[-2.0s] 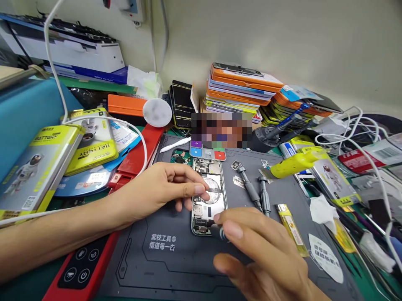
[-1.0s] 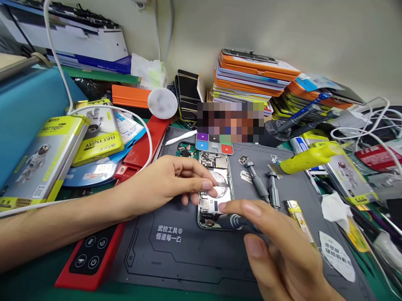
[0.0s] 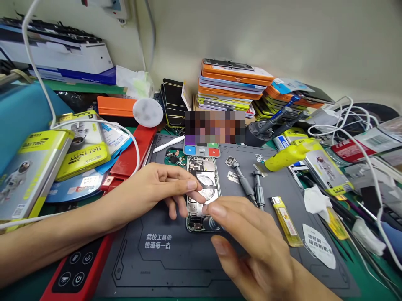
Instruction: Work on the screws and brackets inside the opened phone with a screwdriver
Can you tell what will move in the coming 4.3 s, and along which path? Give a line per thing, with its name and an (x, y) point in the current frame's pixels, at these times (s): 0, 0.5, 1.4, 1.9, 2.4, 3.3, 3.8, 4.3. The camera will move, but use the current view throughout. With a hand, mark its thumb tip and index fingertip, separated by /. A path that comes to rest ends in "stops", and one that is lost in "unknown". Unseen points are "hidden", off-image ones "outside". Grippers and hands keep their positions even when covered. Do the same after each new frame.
grey precision screwdriver: (212, 223) (259, 212) (250, 196) (250, 197) (253, 196) (241, 187) (240, 187) (243, 184)
left hand: (205, 182)/(203, 197) (206, 195)/(200, 198) (205, 204)/(204, 205) (205, 204)/(205, 204) (205, 201)/(204, 205) (206, 209)/(205, 208) (208, 207)/(205, 207) (207, 198)/(208, 202)
right hand: (223, 234)/(206, 208) (238, 219)/(278, 184) (245, 202)/(281, 166) (244, 204)/(279, 172) (247, 203)/(283, 172) (246, 190)/(261, 157) (245, 187)/(260, 157) (243, 183)/(258, 158)

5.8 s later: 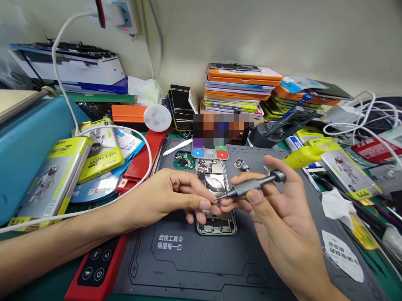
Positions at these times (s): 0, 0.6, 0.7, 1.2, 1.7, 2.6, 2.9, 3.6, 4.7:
grey precision screwdriver: (250, 186) (252, 187) (253, 188) (251, 184) (237, 219) (204, 224) (208, 229) (211, 230) hidden
left hand: (218, 205)/(219, 207) (218, 204)/(219, 208) (217, 205)/(218, 209) (218, 204)/(221, 206) (199, 160)/(202, 177) (196, 158)/(184, 184) (198, 164)/(185, 186) (199, 165)/(181, 193) (206, 172)/(203, 194)
right hand: (253, 185)/(265, 158) (256, 193)/(268, 159) (256, 192)/(269, 158) (257, 185)/(264, 155) (228, 224)/(251, 193) (230, 253)/(214, 205) (235, 242)/(215, 213) (244, 246)/(211, 227) (218, 241)/(199, 234)

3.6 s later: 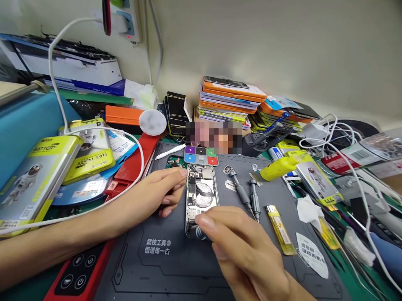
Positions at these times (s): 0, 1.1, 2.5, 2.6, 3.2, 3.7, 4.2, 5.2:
grey precision screwdriver: (199, 232) hidden (243, 194) (243, 193) (238, 192) (235, 190) (215, 225) (197, 235)
left hand: (191, 171)/(172, 197) (197, 178)/(193, 198) (207, 204)/(210, 211) (206, 204)/(210, 211) (206, 209)/(207, 213) (205, 208)/(211, 211) (192, 179)/(194, 191) (196, 184)/(194, 196)
right hand: (228, 248)/(200, 228) (205, 244)/(188, 236) (240, 199)/(259, 166) (241, 198)/(259, 167) (238, 195)/(252, 163) (243, 190)/(245, 160) (214, 232)/(225, 200) (218, 261)/(198, 224)

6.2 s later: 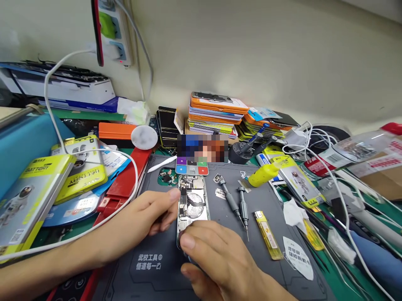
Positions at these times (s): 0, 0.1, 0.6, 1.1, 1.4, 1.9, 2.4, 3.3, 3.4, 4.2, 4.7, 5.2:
grey precision screwdriver: (182, 246) (182, 246) hidden hidden hidden (187, 248) (188, 243) (189, 235) (192, 236) (189, 241) (188, 241) (187, 245)
right hand: (192, 259)/(177, 243) (190, 259)/(178, 242) (198, 264)/(177, 247) (196, 264)/(180, 241) (199, 255)/(178, 238) (203, 251)/(178, 240) (198, 255)/(174, 245) (202, 243)/(185, 220) (200, 242)/(190, 213) (194, 248)/(181, 229) (194, 248)/(180, 232) (188, 253)/(177, 235)

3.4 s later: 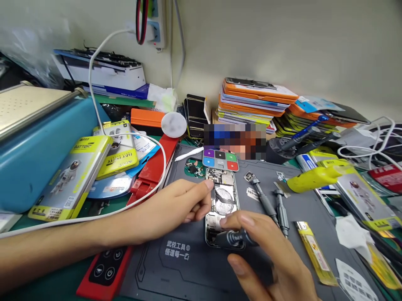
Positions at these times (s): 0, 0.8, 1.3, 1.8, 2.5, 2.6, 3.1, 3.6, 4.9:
grey precision screwdriver: (232, 238) (230, 243) (229, 244) (228, 248) (228, 250) (228, 249) (228, 248) (237, 226) hidden
left hand: (217, 179)/(199, 218) (218, 187)/(198, 221) (218, 188)/(198, 222) (216, 188)/(198, 223) (217, 187)/(199, 222) (217, 183)/(199, 220) (214, 185)/(197, 218) (216, 180)/(200, 219) (217, 188)/(200, 223)
right hand: (237, 246)/(236, 213) (232, 252)/(226, 230) (232, 252)/(225, 233) (225, 256)/(220, 236) (222, 269)/(219, 240) (219, 267)/(217, 241) (220, 266)/(220, 238) (229, 239)/(247, 201) (229, 262)/(216, 247)

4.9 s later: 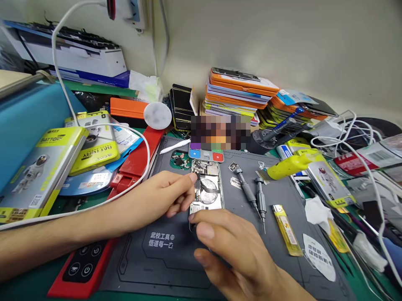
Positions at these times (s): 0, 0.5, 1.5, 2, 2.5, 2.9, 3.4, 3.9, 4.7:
grey precision screwdriver: hidden (206, 229) (205, 231) (206, 229) (205, 233) (203, 233) (208, 231) (208, 227) (225, 216)
left hand: (201, 178)/(184, 212) (202, 177)/(184, 211) (200, 179)/(183, 212) (201, 178)/(183, 213) (202, 175)/(184, 212) (202, 174)/(183, 211) (203, 175)/(184, 212) (209, 191)/(203, 204) (202, 180)/(203, 200)
right hand: (210, 245)/(194, 232) (218, 238)/(200, 217) (223, 241)/(204, 219) (223, 240)/(203, 219) (220, 242)/(202, 220) (205, 242)/(199, 223) (220, 248)/(203, 223) (208, 236)/(212, 208) (222, 228)/(237, 191)

